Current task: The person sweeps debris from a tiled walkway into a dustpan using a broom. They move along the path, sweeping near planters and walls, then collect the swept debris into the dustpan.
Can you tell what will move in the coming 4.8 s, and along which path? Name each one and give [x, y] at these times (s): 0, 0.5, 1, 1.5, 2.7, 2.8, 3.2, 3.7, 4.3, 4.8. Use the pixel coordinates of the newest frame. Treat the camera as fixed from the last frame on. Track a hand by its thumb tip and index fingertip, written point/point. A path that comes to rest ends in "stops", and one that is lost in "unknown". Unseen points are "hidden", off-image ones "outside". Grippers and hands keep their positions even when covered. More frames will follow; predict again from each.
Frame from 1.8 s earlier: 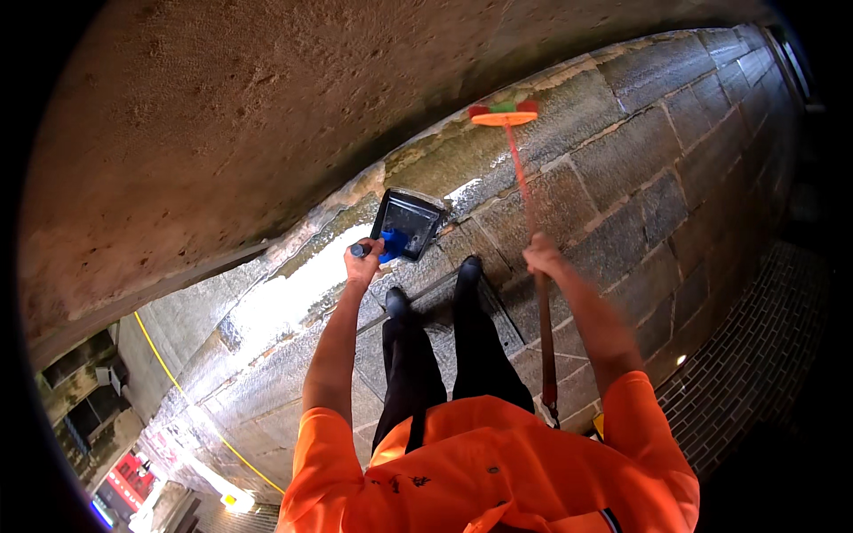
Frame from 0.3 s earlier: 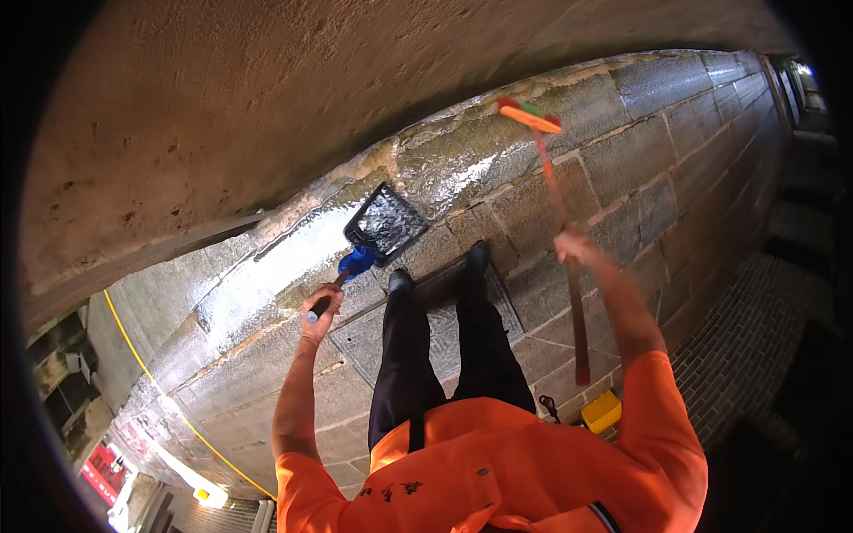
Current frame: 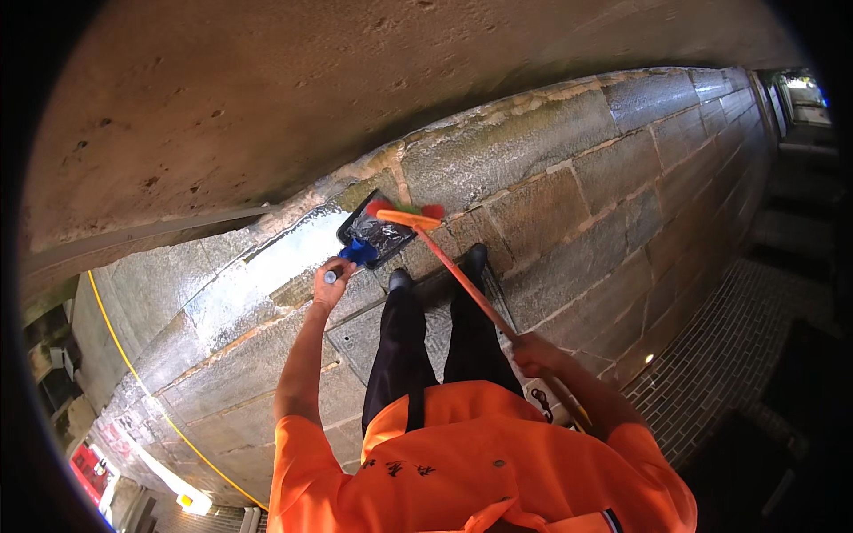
orange broom: [473, 290] [511, 234] [450, 297] [461, 290] [125, 289] [111, 281] [94, 205] [96, 166] [95, 96] [110, 49]
black long-handled dustpan: [369, 237] [340, 250] [333, 272] [289, 353] [139, 368] [126, 365] [81, 302] [61, 212] [61, 129] hidden
left hand: [351, 268]/[348, 271] [318, 287]/[314, 289] [291, 310]/[300, 318] [253, 429]/[266, 429] [145, 429]/[151, 429] [133, 423]/[138, 421] [82, 335]/[87, 333] [51, 250]/[53, 252] [47, 159]/[49, 159] unknown
right hand: [517, 359]/[521, 357] [511, 264]/[517, 265] [539, 388]/[539, 383] [516, 333]/[526, 333] [140, 304]/[139, 304] [126, 293]/[125, 292] [105, 224]/[104, 225] [96, 176]/[95, 177] [92, 101]/[91, 101] [106, 56]/[104, 58]

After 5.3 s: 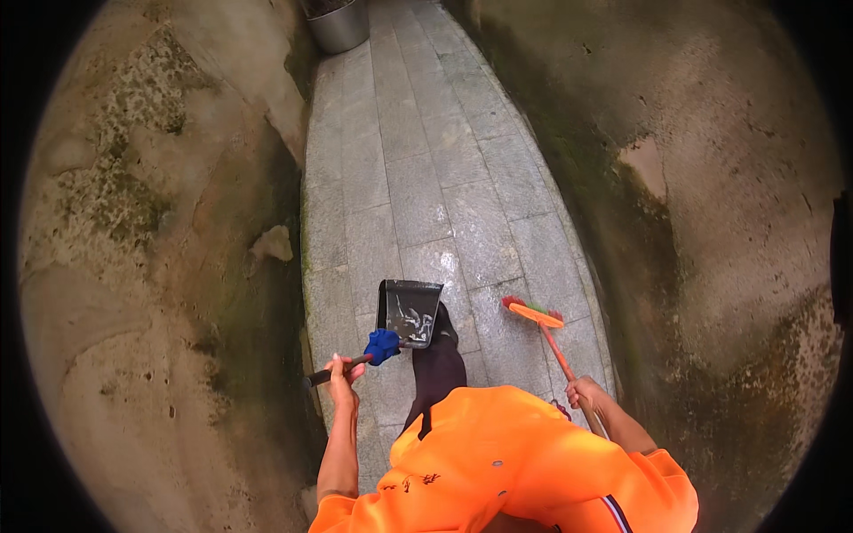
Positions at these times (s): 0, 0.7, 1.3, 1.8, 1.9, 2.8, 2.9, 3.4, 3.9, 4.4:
orange broom: [560, 357] [504, 169] [468, 63] [458, 30] [456, 20] outside outside outside outside outside
black long-handled dustpan: [403, 321] [376, 119] [377, 49] [386, 17] [387, 12] outside outside outside outside outside
left hand: [336, 356]/[345, 363] [330, 128]/[334, 134] [348, 52]/[351, 56] [361, 17]/[364, 20] [364, 12]/[365, 14] outside outside outside outside outside
right hand: [566, 390]/[571, 390] [514, 186]/[514, 184] [473, 70]/[477, 68] [462, 33]/[464, 32] [458, 23]/[460, 22] outside outside outside outside outside

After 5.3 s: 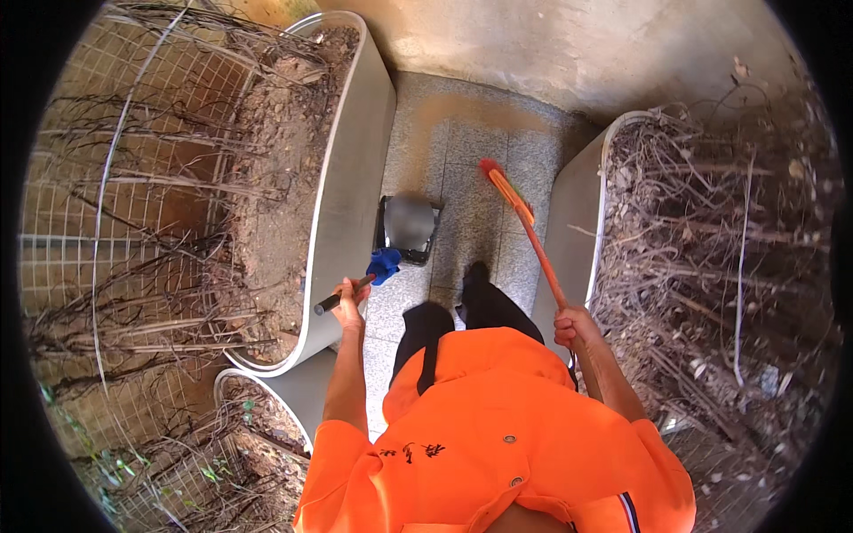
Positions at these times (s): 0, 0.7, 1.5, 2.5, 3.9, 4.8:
orange broom: [546, 265] [567, 185] [600, 149] [612, 137] [460, 99] [476, 72]
black long-handled dustpan: [403, 237] [447, 110] [509, 82] [536, 62] [416, 176] [403, 214]
left hand: [346, 280]/[352, 285] [415, 120]/[416, 126] [453, 79]/[453, 86] [534, 57]/[526, 66] [370, 205]/[380, 215] [372, 255]/[387, 261]
right hand: [560, 315]/[562, 316] [577, 233]/[589, 237] [611, 183]/[622, 190] [607, 145]/[611, 148] [454, 104]/[462, 101] [494, 78]/[502, 76]

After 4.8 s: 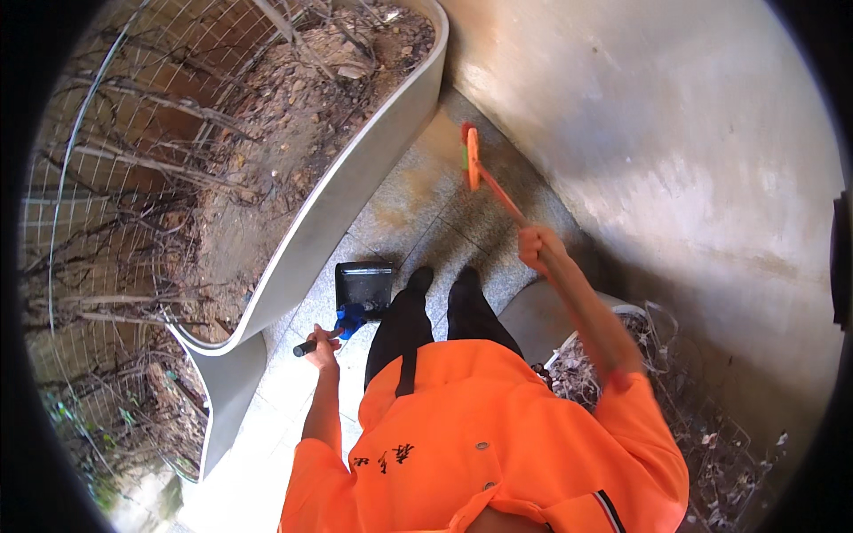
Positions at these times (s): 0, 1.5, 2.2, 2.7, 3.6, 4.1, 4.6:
orange broom: [517, 216] [453, 283] [509, 259] [454, 258] [468, 229] [520, 165] [526, 147]
black long-handled dustpan: [361, 296] [352, 310] [371, 285] [372, 261] [372, 258] [359, 263] [373, 232]
left hand: [316, 325]/[326, 335] [314, 392]/[326, 394] [300, 354]/[311, 363] [282, 310]/[288, 322] [298, 320]/[305, 326] [305, 317]/[312, 323] [321, 284]/[328, 292]
right hand: [529, 236]/[537, 242] [470, 301]/[465, 301] [525, 298]/[528, 313] [450, 303]/[451, 311] [461, 246]/[462, 256] [520, 156]/[529, 167] [509, 138]/[518, 141]

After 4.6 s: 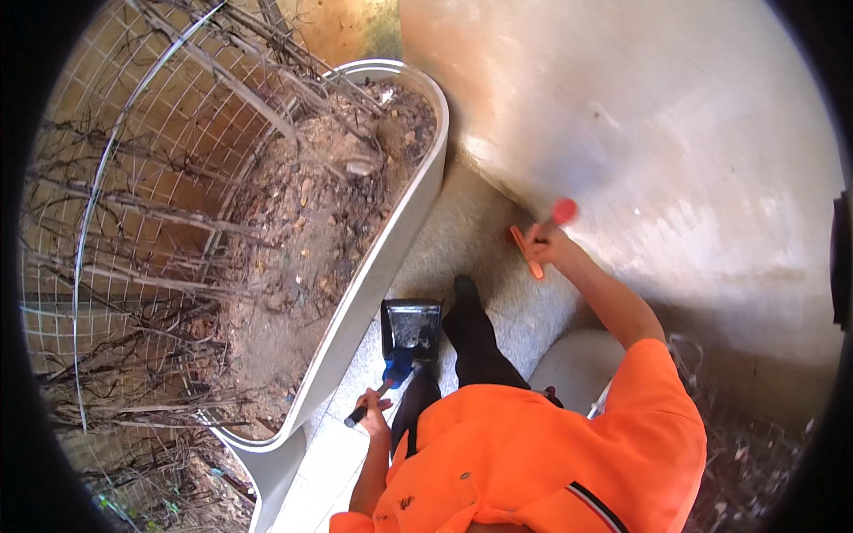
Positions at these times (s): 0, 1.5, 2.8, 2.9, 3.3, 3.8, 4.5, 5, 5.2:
orange broom: [542, 233] [491, 89] [527, 130] [537, 137] [554, 164] [542, 184] [518, 126] [534, 116] [570, 144]
black long-handled dustpan: [409, 336] [436, 288] [441, 292] [441, 290] [438, 288] [431, 301] [434, 301] [437, 290] [440, 285]
left hand: [368, 392]/[376, 397] [416, 360]/[424, 364] [424, 356]/[432, 362] [424, 353]/[433, 358] [418, 352]/[426, 358] [417, 364]/[423, 370] [421, 367]/[427, 371] [422, 354]/[428, 360] [425, 347]/[430, 353]
right hand: [525, 227]/[534, 229] [480, 87]/[486, 88] [524, 123]/[519, 126] [535, 133]/[530, 137] [546, 161]/[541, 168] [532, 181]/[530, 190] [508, 117]/[500, 135] [524, 114]/[516, 124] [566, 139]/[558, 147]

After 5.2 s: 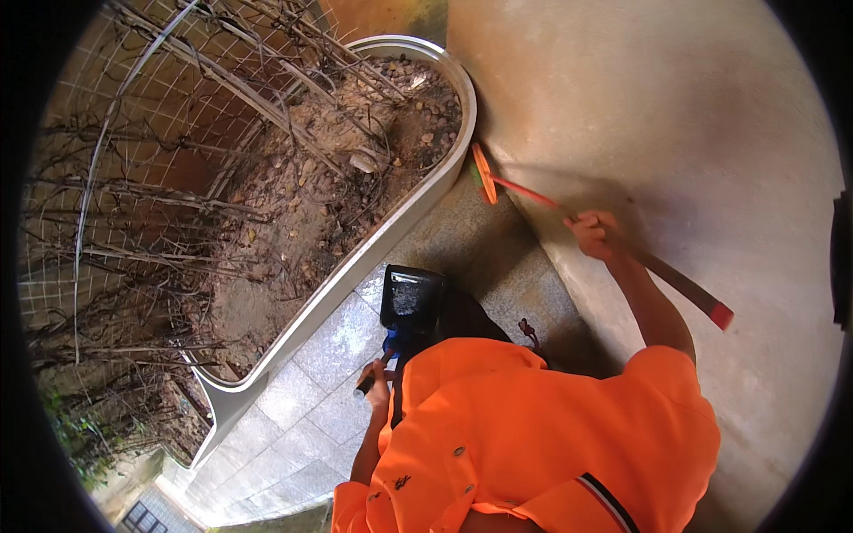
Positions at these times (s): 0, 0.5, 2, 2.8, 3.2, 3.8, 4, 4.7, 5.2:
orange broom: [584, 223] [580, 312] [536, 145] [536, 284] [495, 362] [402, 415] [442, 364] [447, 382] [527, 290]
black long-handled dustpan: [409, 306] [412, 307] [406, 310] [397, 324] [365, 372] [330, 437] [339, 433] [370, 392] [391, 381]
left hand: [377, 362]/[383, 365] [371, 355]/[377, 362] [367, 371]/[372, 375] [368, 376]/[374, 377] [350, 425]/[357, 423] [326, 503]/[335, 502] [326, 499]/[335, 498] [328, 475]/[339, 473] [333, 463]/[343, 466]
right hand: [583, 214]/[569, 222] [574, 311]/[575, 314] [536, 133]/[523, 146] [546, 306]/[554, 312] [516, 393]/[519, 394] [411, 421]/[404, 409] [460, 383]/[450, 367] [470, 397]/[457, 387] [530, 306]/[527, 288]

